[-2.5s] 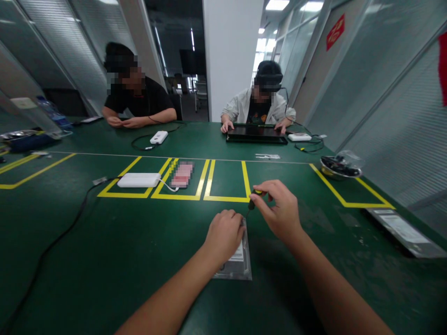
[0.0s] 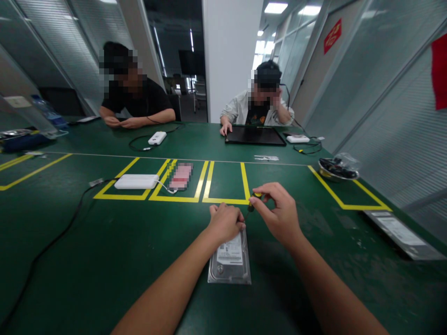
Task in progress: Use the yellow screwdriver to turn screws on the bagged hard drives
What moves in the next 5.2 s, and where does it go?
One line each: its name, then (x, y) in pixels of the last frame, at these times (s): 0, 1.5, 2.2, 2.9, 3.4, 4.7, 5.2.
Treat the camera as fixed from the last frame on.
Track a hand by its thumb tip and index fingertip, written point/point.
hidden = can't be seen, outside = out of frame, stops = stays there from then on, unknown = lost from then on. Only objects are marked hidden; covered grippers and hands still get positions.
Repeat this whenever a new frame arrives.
left hand: (244, 225)/(241, 224) (244, 225)/(240, 223) (244, 225)/(240, 222) (244, 225)/(241, 222) (244, 225)/(241, 222) (243, 225)/(239, 218) (230, 234)/(224, 212)

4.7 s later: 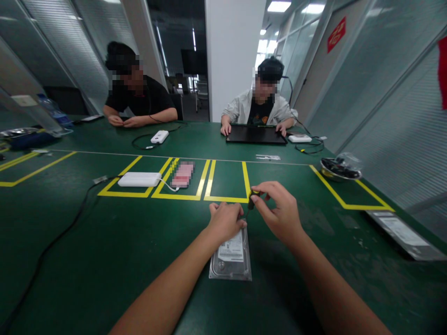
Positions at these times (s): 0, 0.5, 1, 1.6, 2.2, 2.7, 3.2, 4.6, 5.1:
yellow and black screwdriver: (253, 199) (254, 202) (270, 195) (297, 214) (285, 220) (281, 216) (281, 217) stops
hard drive in clear bag: (230, 248) (230, 248) (231, 248) (236, 248) (239, 244) stops
left hand: (245, 222)/(241, 216) (231, 231)/(225, 210) (221, 292)/(225, 241) (223, 285)/(232, 243) (228, 280)/(237, 240) (236, 281)/(240, 240) (237, 248)/(237, 231) stops
right hand: (256, 196)/(252, 190) (254, 198)/(253, 185) (272, 191)/(270, 180) (292, 212)/(296, 214) (283, 225)/(282, 220) stops

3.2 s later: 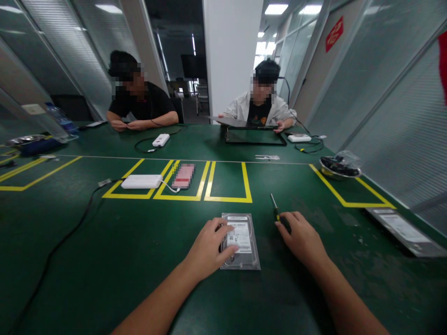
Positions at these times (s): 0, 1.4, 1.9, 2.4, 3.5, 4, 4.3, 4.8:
left hand: (235, 246)/(235, 229) (234, 246)/(235, 230) (234, 246)/(235, 230) (234, 246)/(235, 230) (233, 246)/(235, 231) (233, 246)/(235, 230) (238, 260)/(240, 230) (239, 261)/(241, 231)

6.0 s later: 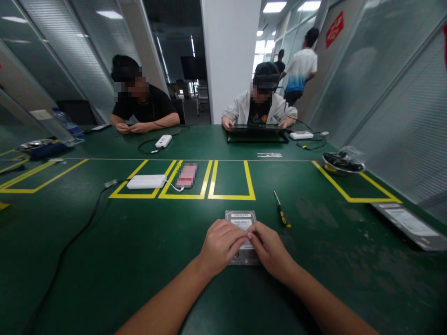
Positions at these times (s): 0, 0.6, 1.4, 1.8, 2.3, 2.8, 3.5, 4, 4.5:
left hand: (246, 238)/(249, 237) (242, 240)/(247, 240) (226, 227)/(229, 228) (226, 220)/(225, 221) (228, 228)/(227, 228) (227, 234)/(228, 234) stops
right hand: (249, 233)/(248, 239) (248, 234)/(248, 243) (239, 273)/(233, 248) (239, 271)/(233, 248) (239, 270)/(234, 248) (239, 269)/(234, 247) (239, 270)/(233, 247) (239, 269)/(233, 246) (240, 262)/(236, 244)

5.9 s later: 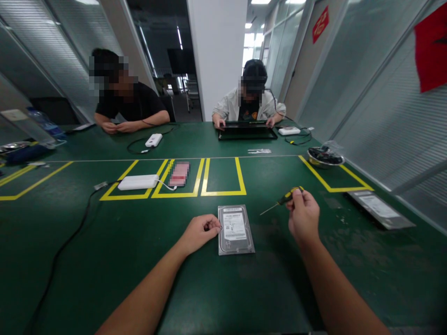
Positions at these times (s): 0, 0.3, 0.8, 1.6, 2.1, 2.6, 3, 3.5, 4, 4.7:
yellow and black screwdriver: (286, 197) (284, 197) (251, 196) (234, 206) (245, 198) (232, 207) (229, 207) (225, 207) stops
left hand: (220, 229)/(220, 229) (220, 229)/(221, 229) (219, 229)/(220, 229) (220, 230)/(220, 227) (225, 237)/(221, 216) (225, 236)/(225, 215) (225, 236)/(225, 215) (225, 236)/(225, 217) (224, 236)/(220, 223) (220, 230)/(219, 226)
right hand: (296, 190)/(292, 193) (294, 188)/(298, 188) (251, 200)/(257, 181) (233, 210)/(238, 195) (245, 201)/(252, 187) (231, 213)/(236, 197) (229, 213)/(234, 197) (224, 214)/(225, 198) (218, 207)/(220, 202) (221, 210)/(219, 203)

